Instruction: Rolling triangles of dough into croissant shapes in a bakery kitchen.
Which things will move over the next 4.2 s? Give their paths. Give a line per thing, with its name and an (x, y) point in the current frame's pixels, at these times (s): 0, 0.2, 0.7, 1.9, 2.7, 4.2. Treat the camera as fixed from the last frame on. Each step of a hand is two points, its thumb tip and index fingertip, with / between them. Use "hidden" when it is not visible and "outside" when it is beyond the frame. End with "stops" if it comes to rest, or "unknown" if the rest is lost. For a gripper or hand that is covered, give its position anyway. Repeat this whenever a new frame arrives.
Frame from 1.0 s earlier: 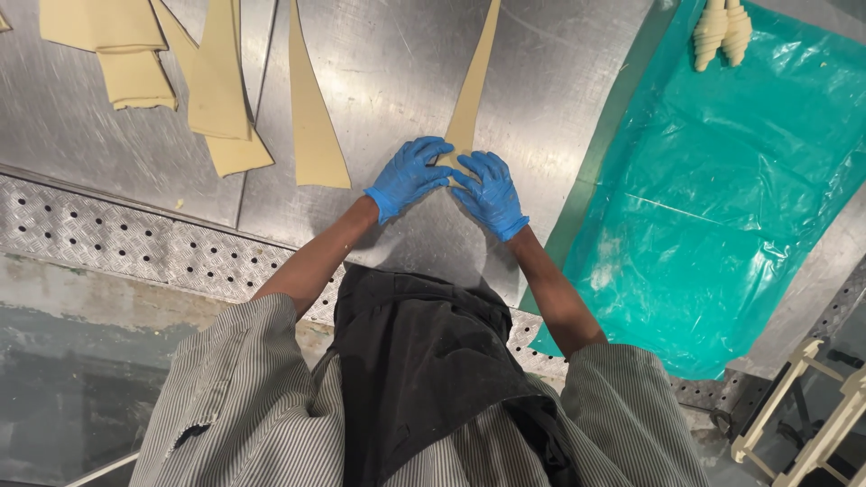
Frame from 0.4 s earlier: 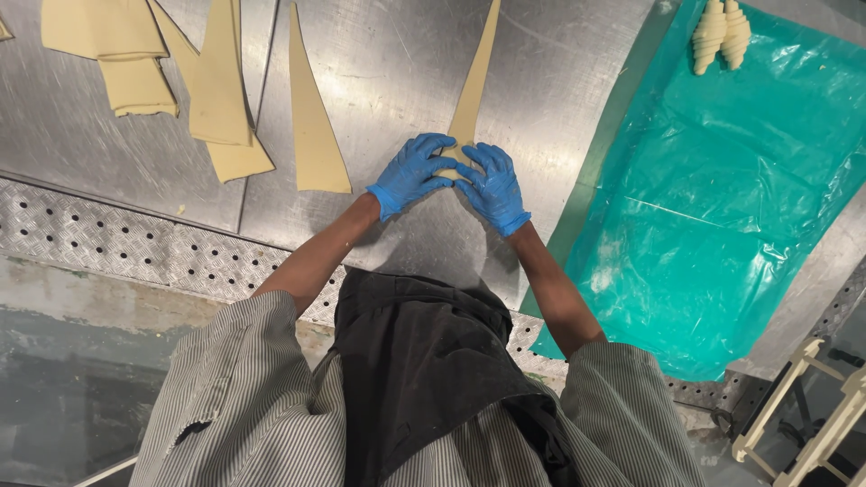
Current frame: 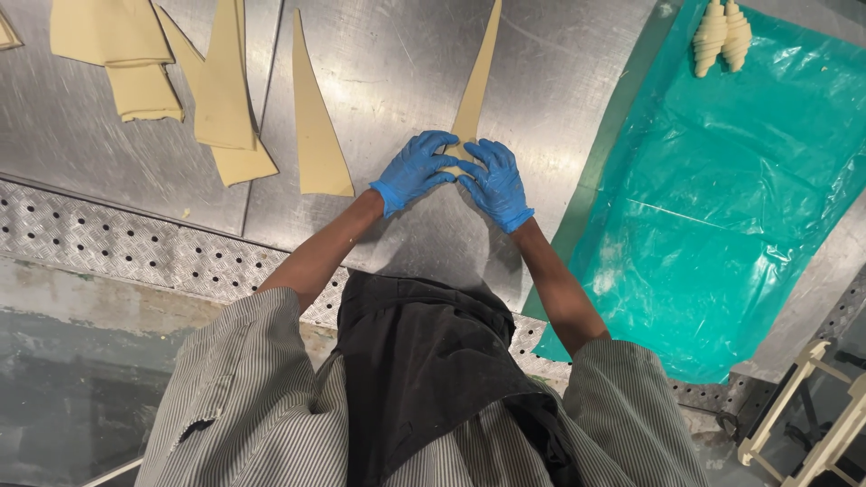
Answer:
croissant dough piece: (465, 127) (467, 128) (475, 126) (471, 132) (470, 131) (536, 293)
left hand: (452, 182)/(457, 164) (458, 183)/(470, 158) (474, 164)/(473, 151) (455, 179)/(466, 164) (459, 168)/(462, 160) (522, 302)/(536, 262)
right hand: (460, 179)/(461, 161) (461, 180)/(467, 156) (468, 182)/(529, 128) (464, 180)/(468, 161) (467, 174)/(479, 155) (535, 327)/(559, 242)

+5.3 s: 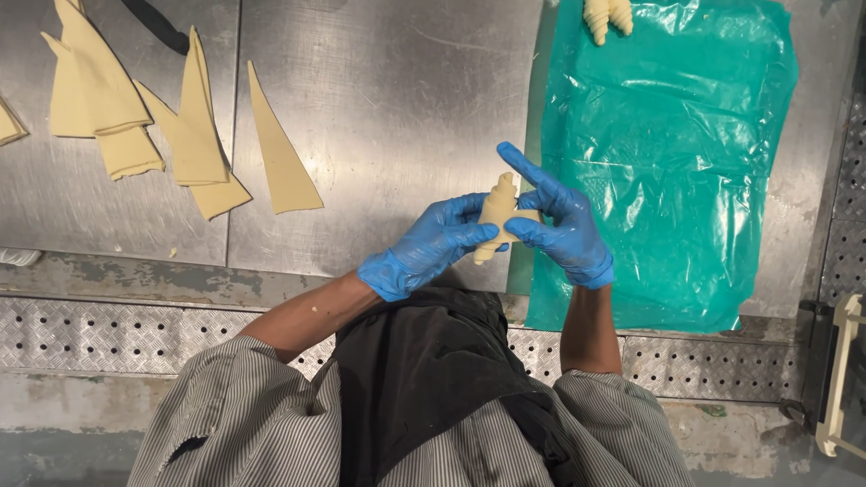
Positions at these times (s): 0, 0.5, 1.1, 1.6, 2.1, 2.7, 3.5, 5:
croissant dough piece: (498, 216) (504, 217) (510, 219) (513, 219) (517, 222) (517, 222) (521, 220) (534, 212)
left hand: (489, 226)/(500, 202) (490, 227)/(501, 200) (497, 228)/(510, 204) (499, 230)/(510, 203) (503, 230)/(514, 204) (502, 227)/(516, 205) (507, 224)/(518, 202) (526, 222)/(535, 196)
right hand: (506, 231)/(515, 151) (511, 233)/(519, 155) (514, 231)/(526, 157) (520, 234)/(533, 158) (526, 235)/(538, 161) (528, 231)/(546, 160) (529, 227)/(551, 159) (551, 217)/(589, 154)

